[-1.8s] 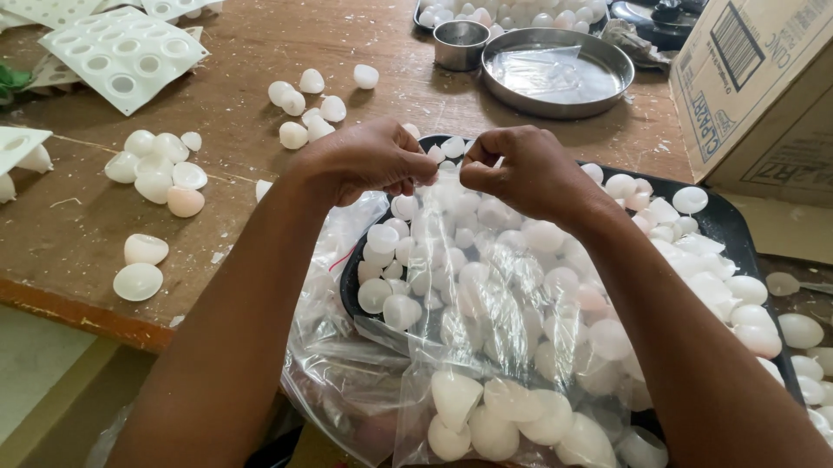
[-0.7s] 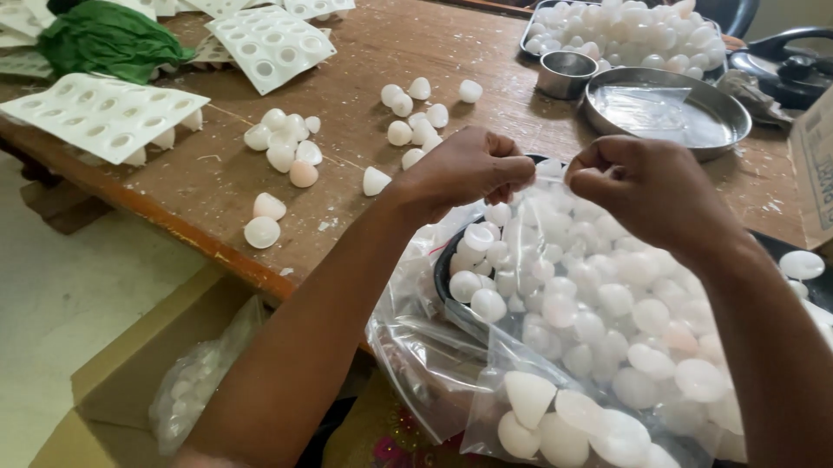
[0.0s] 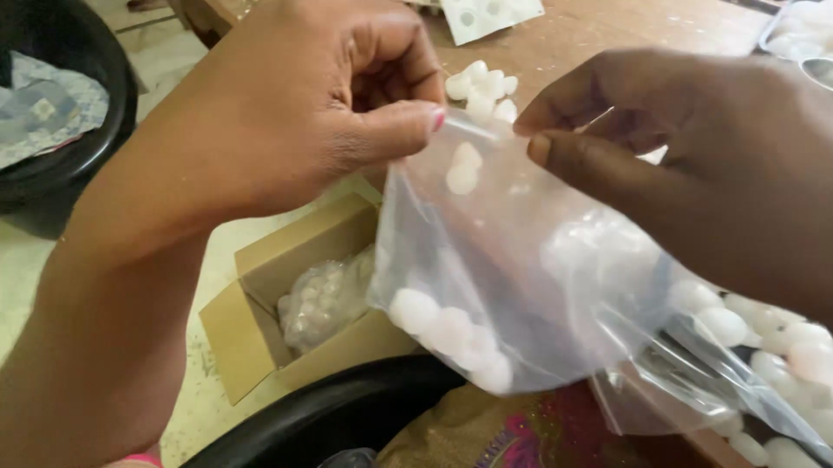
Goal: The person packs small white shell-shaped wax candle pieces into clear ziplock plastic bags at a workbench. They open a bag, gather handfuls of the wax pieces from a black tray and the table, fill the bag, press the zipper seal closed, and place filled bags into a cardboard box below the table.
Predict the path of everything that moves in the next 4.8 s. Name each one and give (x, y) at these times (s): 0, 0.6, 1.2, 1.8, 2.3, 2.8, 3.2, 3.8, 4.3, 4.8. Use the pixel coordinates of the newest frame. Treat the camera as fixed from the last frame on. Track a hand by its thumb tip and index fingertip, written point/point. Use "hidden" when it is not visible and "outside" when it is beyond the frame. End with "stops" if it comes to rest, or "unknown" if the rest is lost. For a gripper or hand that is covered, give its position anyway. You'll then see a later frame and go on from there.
clear ziplock bag of white wax shells: (501, 260) (343, 295) (358, 247) stops
handful of white and peach wax shells: (479, 91) (479, 91) (479, 91) (477, 103) (490, 121) (664, 153) (798, 282) hidden hidden hidden
large handful of white wax shells: (597, 83) (597, 83) (597, 83) (597, 83) (597, 83) (597, 83) (597, 83) (597, 83) (596, 94) (595, 114)
left hand: (436, 120)/(425, 119) (338, 297)/(318, 281) (370, 281)/(353, 284) (458, 135)/(475, 56) (469, 152)/(488, 100) (632, 187)/(656, 125) (736, 260)/(829, 163) (606, 77)/(586, 50) (641, 73)/(618, 72) (600, 129)/(613, 100)
right hand: (557, 150)/(559, 133) (422, 184)/(422, 169) (490, 83)/(505, 46) (476, 117)/(485, 81) (484, 152)/(490, 98) (651, 201)/(648, 131) (812, 271)/(827, 226) (663, 80)/(684, 61) (667, 95)/(675, 105) (651, 122)/(657, 128)

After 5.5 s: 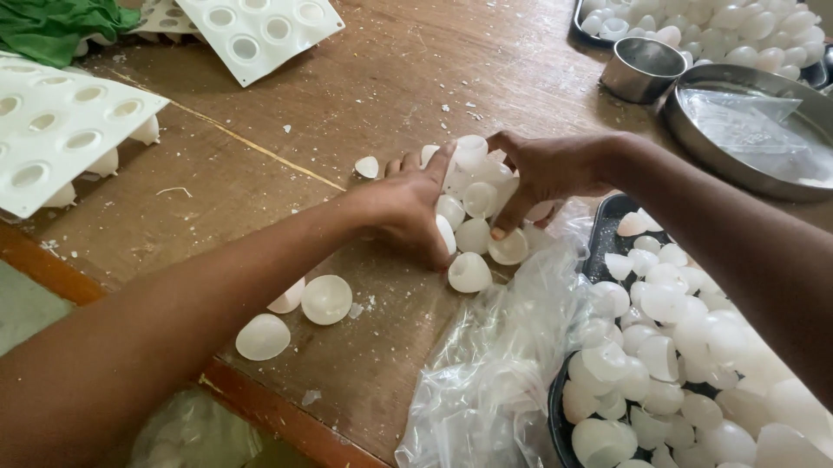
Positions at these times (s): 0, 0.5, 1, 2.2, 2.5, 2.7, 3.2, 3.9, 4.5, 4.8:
large handful of white wax shells: (469, 195) (466, 183) (726, 266) (655, 323) hidden hidden hidden hidden hidden hidden
small handful of white and pink wax shells: (293, 309) (293, 309) (293, 309) (293, 309) (292, 305) (346, 303) (447, 271) (769, 402) hidden hidden
tiny white wax shell: (367, 168) (367, 168) (367, 168) (367, 168) (367, 168) (367, 168) (367, 168) (367, 168) (382, 164) (481, 165)
left hand: (437, 274)/(442, 136) (447, 257)/(465, 106) (679, 358)/(783, 156) (388, 213)/(397, 205) (335, 269)/(339, 237) (336, 392)/(358, 258) (477, 306)/(438, 211) outside/(801, 363) (375, 170)/(390, 158) (495, 156)/(479, 141)
right hand: (496, 241)/(484, 168) (469, 223)/(463, 139) (721, 308)/(683, 196) (455, 240)/(472, 227) (415, 340)/(385, 250) (402, 344)/(350, 262) (465, 307)/(453, 223) (818, 443)/(776, 324) outside/(814, 284) outside

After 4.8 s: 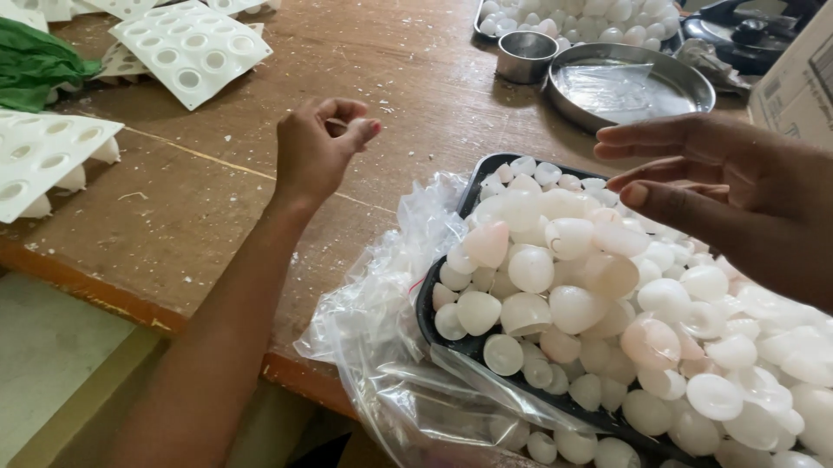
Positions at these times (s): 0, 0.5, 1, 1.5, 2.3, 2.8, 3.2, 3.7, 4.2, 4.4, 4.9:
clear ziplock bag: (442, 409) (442, 409) (442, 409) (442, 409) (442, 409) (451, 419) (465, 433) (590, 449) outside outside outside
tiny white wax shell: (351, 127) (585, 228) (692, 224) hidden hidden hidden hidden hidden hidden hidden hidden
left hand: (375, 125)/(363, 116) (567, 242)/(571, 196) (556, 216)/(562, 204) (419, 206)/(411, 197) (430, 311)/(423, 294) (440, 377)/(429, 355) (462, 410)/(434, 344) (412, 411)/(424, 403) outside outside/(396, 437) (501, 359)/(486, 338)
right hand: (631, 190)/(620, 143) (606, 252)/(589, 208) (689, 243)/(693, 214) (670, 238)/(653, 206) (446, 381)/(444, 320) (492, 388)/(503, 367) (520, 372)/(555, 367) (643, 267)/(671, 245) unknown

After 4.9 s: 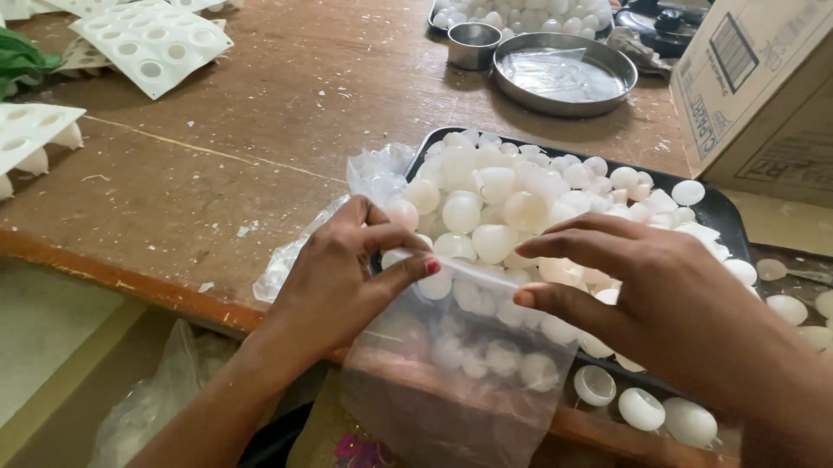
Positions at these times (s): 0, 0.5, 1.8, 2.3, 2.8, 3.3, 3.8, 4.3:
clear ziplock bag: (456, 364) (475, 301) (341, 295) (320, 243) (319, 240) (159, 121) (315, 149) (358, 174)
left hand: (429, 271)/(419, 259) (519, 260)/(508, 248) (402, 277)/(393, 256) (339, 235)/(354, 226) (354, 232)/(352, 216) (177, 127)/(209, 96) (300, 186)/(313, 108) (331, 185)/(357, 117)
right hand: (532, 297)/(528, 257) (548, 255)/(556, 247) (509, 327)/(497, 301) (523, 326)/(522, 296) (525, 319)/(526, 294) (576, 282)/(585, 245) (534, 273)/(548, 228) (537, 231)/(521, 195)

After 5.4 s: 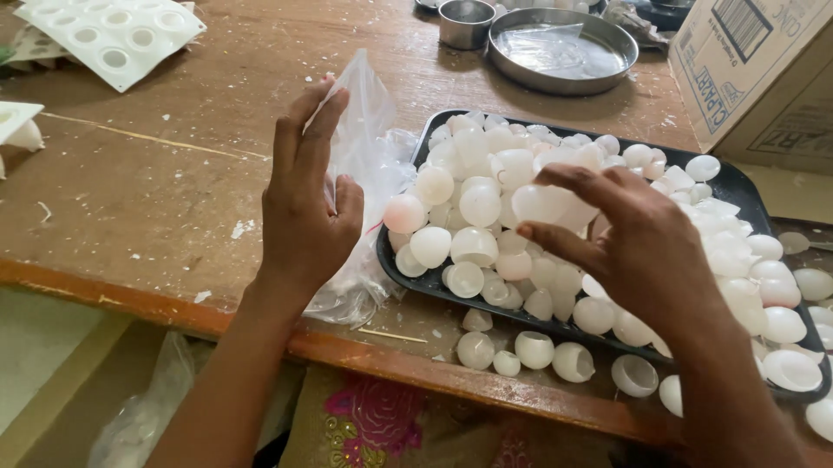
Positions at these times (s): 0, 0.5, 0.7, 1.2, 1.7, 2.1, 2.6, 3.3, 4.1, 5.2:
clear ziplock bag: (354, 149) (372, 447) outside outside outside (390, 427) (235, 160) (342, 152) (306, 171) (441, 249)
few pale peach wax shells: (557, 205) (667, 307) (681, 455) outside (541, 467) outside (256, 243) (310, 133) (351, 277) (501, 317)
left hand: (334, 181)/(338, 91) outside outside outside/(514, 433) outside/(517, 414) (439, 257)/(480, 207) outside (394, 239)/(396, 191) (33, 40)/outside (489, 106)/(484, 114)
right hand: (528, 243)/(538, 185) (656, 323)/(614, 250) (661, 457)/(592, 387) outside (521, 467)/(525, 427) (475, 294)/(478, 217) (371, 94)/(378, 82) (439, 179)/(430, 157) (527, 31)/(510, 16) (518, 98)/(515, 109)

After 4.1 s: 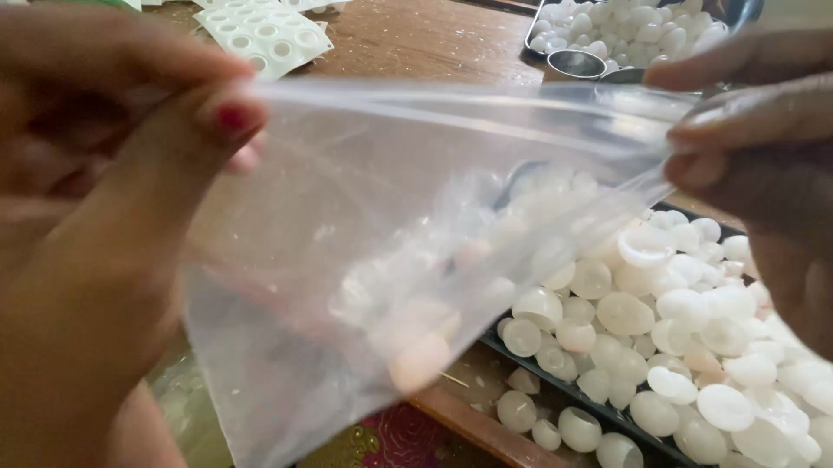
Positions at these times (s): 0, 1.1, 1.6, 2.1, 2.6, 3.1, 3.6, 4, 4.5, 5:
clear ziplock bag: (397, 234) (498, 305) (497, 301) (493, 306) (492, 300) (496, 301) (498, 302) (499, 302) (501, 303) (513, 299)
few pale peach wax shells: (416, 344) (547, 393) (545, 387) (541, 390) (536, 389) (522, 391) (520, 397) stops
left hand: (220, 106)/(202, 80) (579, 177)/(571, 182) (583, 177)/(571, 183) (582, 177)/(569, 183) (562, 170)/(548, 179) (559, 176)/(545, 182) (557, 174)/(541, 181) (554, 177)/(543, 180) (546, 179)/(535, 181) (530, 168)/(520, 173)
right hand: (640, 136)/(625, 120) (611, 174)/(606, 183) (600, 171)/(599, 181) (597, 171)/(593, 182) (605, 165)/(596, 180) (596, 169)/(594, 184) (593, 172)/(587, 181) (592, 178)/(586, 185) (600, 174)/(593, 181) (620, 170)/(614, 174)

